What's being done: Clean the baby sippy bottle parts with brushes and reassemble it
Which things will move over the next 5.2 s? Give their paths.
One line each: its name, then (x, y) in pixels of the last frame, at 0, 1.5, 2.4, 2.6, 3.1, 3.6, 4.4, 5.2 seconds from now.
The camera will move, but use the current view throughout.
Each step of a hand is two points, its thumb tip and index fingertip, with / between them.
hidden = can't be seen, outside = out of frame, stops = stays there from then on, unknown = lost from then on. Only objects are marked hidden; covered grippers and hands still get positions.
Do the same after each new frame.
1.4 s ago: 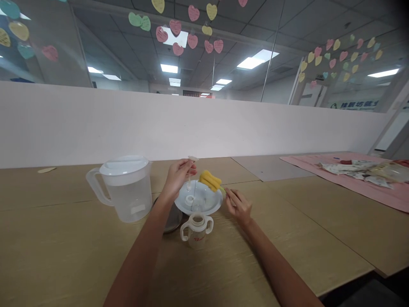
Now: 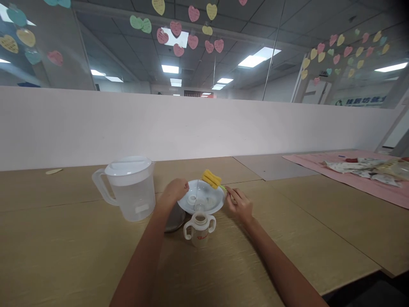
white screw collar ring: (192, 199) (206, 179) (182, 185) (178, 188) (170, 202) (173, 211) stops
clear dome bottle cap: (200, 206) (200, 206) (200, 206) (200, 206) (200, 206) (200, 206) (191, 174) (203, 180)
left hand: (185, 191)/(187, 195) (206, 185)/(209, 173) (179, 191)/(183, 180) (176, 194)/(178, 182) (169, 208)/(174, 202) (191, 200)/(190, 199) (192, 177)/(188, 157) (213, 190)/(211, 176)
right hand: (229, 195)/(225, 188) (226, 195)/(227, 201) (226, 192)/(229, 198) (226, 193)/(229, 199) (225, 193)/(228, 199) stops

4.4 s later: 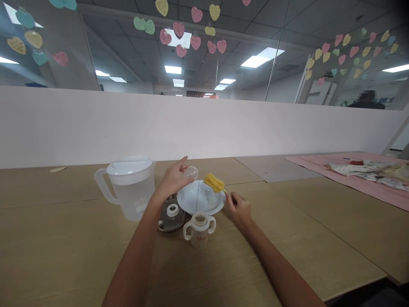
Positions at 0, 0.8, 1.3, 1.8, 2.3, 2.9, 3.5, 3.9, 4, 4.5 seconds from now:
yellow sponge brush with green handle: (223, 189) (223, 193) (227, 186) (227, 186) (229, 184) (229, 183) (226, 187) (226, 189) stops
clear dome bottle cap: (192, 174) (204, 180) (174, 188) hidden hidden hidden hidden hidden hidden hidden
clear silicone nipple: (210, 201) (210, 201) (210, 201) (210, 201) (211, 201) (178, 207) (172, 214) (174, 220) (174, 220) hidden
left hand: (192, 178)/(188, 158) (213, 191)/(211, 177) (171, 196)/(177, 185) (177, 200)/(177, 196) (210, 203)/(214, 197) (170, 204)/(174, 204) (174, 211)/(173, 215) (169, 216)/(168, 216) (170, 216)/(168, 216) (173, 217)/(171, 217)

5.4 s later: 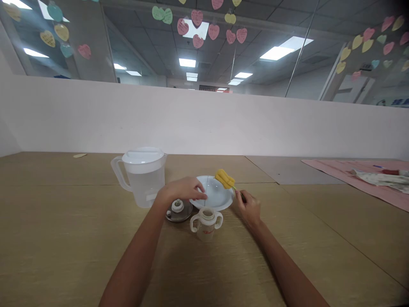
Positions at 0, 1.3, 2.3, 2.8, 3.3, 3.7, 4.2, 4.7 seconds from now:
yellow sponge brush with green handle: (233, 187) (230, 189) (224, 188) (229, 187) (231, 184) (234, 193) (238, 208) (238, 208)
clear baby bottle with white handles: (206, 224) (201, 174) (203, 178) (197, 170) (238, 214) (232, 224) (217, 230) (217, 230)
left hand: (205, 199)/(203, 197) (208, 178)/(213, 167) (210, 185)/(220, 179) (203, 174)/(213, 170) (247, 213)/(237, 187) (241, 222)/(236, 200) (172, 201)/(172, 202) (176, 205)/(174, 208)
right hand: (237, 193)/(238, 199) (239, 197)/(237, 197) (230, 196)/(229, 193) (238, 194)/(238, 196) (241, 200)/(240, 202) (238, 200)/(238, 206) (214, 187)/(211, 183) (204, 199)/(204, 203)

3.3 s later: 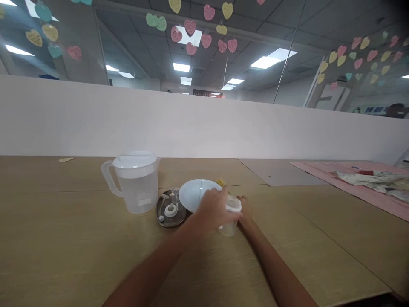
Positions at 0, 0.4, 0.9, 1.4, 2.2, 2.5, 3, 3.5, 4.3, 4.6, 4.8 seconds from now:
yellow sponge brush with green handle: (224, 187) (227, 196) (232, 210) stops
clear baby bottle with white handles: (229, 217) (224, 226) (211, 232) stops
clear straw with disc top and white weight: (163, 203) (163, 203) hidden hidden (182, 198) (188, 206) (189, 207) (188, 206) (187, 207) (181, 205) (177, 205)
thin wire straw brush: (201, 188) (201, 188) (201, 188) (201, 188) (206, 150) (194, 152) (200, 171) (193, 181) hidden hidden hidden
left hand: (240, 215)/(229, 190) (234, 225)/(229, 203) (166, 206)/(166, 207) (169, 210)/(168, 213) (182, 198)/(182, 196) (189, 206)/(191, 204) (192, 207)/(196, 208) (192, 207)/(196, 209) (192, 208)/(194, 213) (190, 206)/(191, 213) (188, 205)/(190, 210)
right hand: (234, 202)/(234, 204) (231, 203)/(231, 209) (208, 190)/(205, 187) (198, 203)/(198, 207) (208, 172)/(209, 166) (200, 182)/(199, 179) (197, 199)/(193, 200) (195, 201)/(189, 204) (183, 191)/(191, 208) (182, 191)/(187, 205) (182, 197)/(187, 208)

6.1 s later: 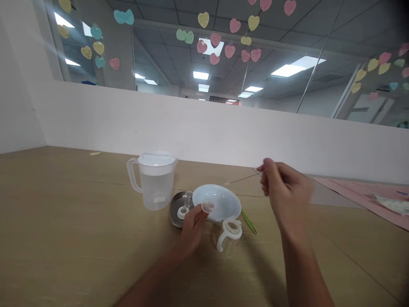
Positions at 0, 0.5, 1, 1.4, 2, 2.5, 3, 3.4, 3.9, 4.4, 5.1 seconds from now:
clear straw with disc top and white weight: hidden (210, 211) (213, 207) (229, 193) (222, 205) (223, 196) (227, 192) (224, 201) (222, 220) (226, 229) (226, 229)
white screw collar ring: (183, 212) (183, 212) (183, 212) (183, 212) (183, 212) (183, 212) (183, 212) (183, 212) (184, 208) (186, 205) (205, 203)
thin wire straw brush: (243, 178) (215, 206) (215, 206) (215, 206) (215, 206) (215, 206) (215, 206) (215, 206) (215, 206) (215, 206) hidden
right hand: (264, 166)/(257, 177) (233, 192)/(232, 184) (214, 213)/(211, 212) (228, 194)/(227, 198) (227, 207)/(222, 208) (221, 191)/(220, 195) (227, 193)/(232, 199) (224, 202)/(225, 207) (230, 221)/(221, 213) (222, 215)/(220, 202) (199, 213)/(193, 200)

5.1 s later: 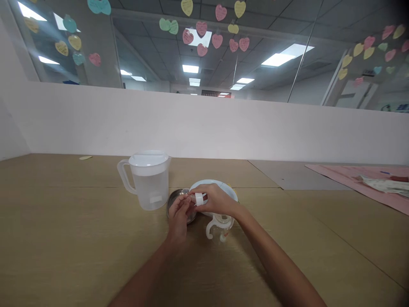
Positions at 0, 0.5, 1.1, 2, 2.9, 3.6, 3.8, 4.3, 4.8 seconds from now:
clear baby bottle with white handles: (220, 227) (220, 227) (219, 227) (217, 229) (219, 232) (218, 232) (218, 232) (217, 234) (219, 230)
white screw collar ring: (200, 200) (210, 198) (216, 212) (219, 219) (220, 222) (220, 223) (219, 222) (219, 226) (220, 220)
clear dome bottle cap: (184, 197) (184, 197) (184, 197) (184, 197) (184, 197) (182, 205) (180, 205) hidden (222, 213)
clear silicone nipple: (192, 200) (202, 201) (214, 203) hidden hidden hidden hidden hidden hidden
left hand: (190, 197)/(191, 198) (197, 206)/(197, 202) (223, 233)/(209, 203) (218, 234)/(212, 207) unknown
right hand: (195, 210)/(188, 197) (209, 207)/(205, 200) (211, 210)/(216, 212) (218, 204)/(217, 209) (214, 209)/(211, 201) (212, 210)/(211, 202) (212, 210)/(212, 202) (196, 207)/(187, 190) (218, 211)/(212, 194)

